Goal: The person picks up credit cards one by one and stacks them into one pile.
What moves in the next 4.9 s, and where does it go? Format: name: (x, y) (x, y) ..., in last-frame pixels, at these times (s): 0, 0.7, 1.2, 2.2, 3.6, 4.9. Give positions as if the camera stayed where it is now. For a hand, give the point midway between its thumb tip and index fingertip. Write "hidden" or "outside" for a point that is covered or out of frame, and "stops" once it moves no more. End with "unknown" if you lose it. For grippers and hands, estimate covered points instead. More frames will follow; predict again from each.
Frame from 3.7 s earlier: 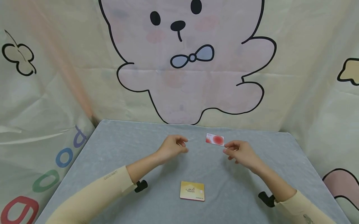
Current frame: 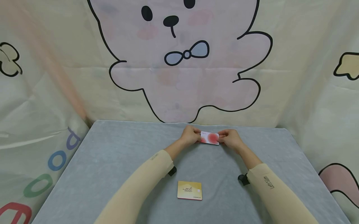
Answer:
red and white credit card: (210, 138) (207, 139) (205, 141) (199, 146) (194, 161) (190, 179)
left hand: (204, 136) (201, 137) (199, 138) (193, 143) (188, 158) (183, 176)
right hand: (220, 138) (217, 138) (216, 139) (212, 145) (206, 160) (201, 178)

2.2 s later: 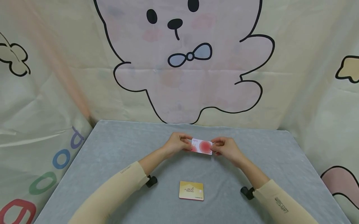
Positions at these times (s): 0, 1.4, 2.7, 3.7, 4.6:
red and white credit card: (201, 147) (196, 162) (192, 179) (191, 190) (191, 191)
left hand: (196, 144) (190, 158) (185, 176) (183, 187) (184, 189)
right hand: (213, 146) (208, 160) (203, 179) (202, 189) (202, 189)

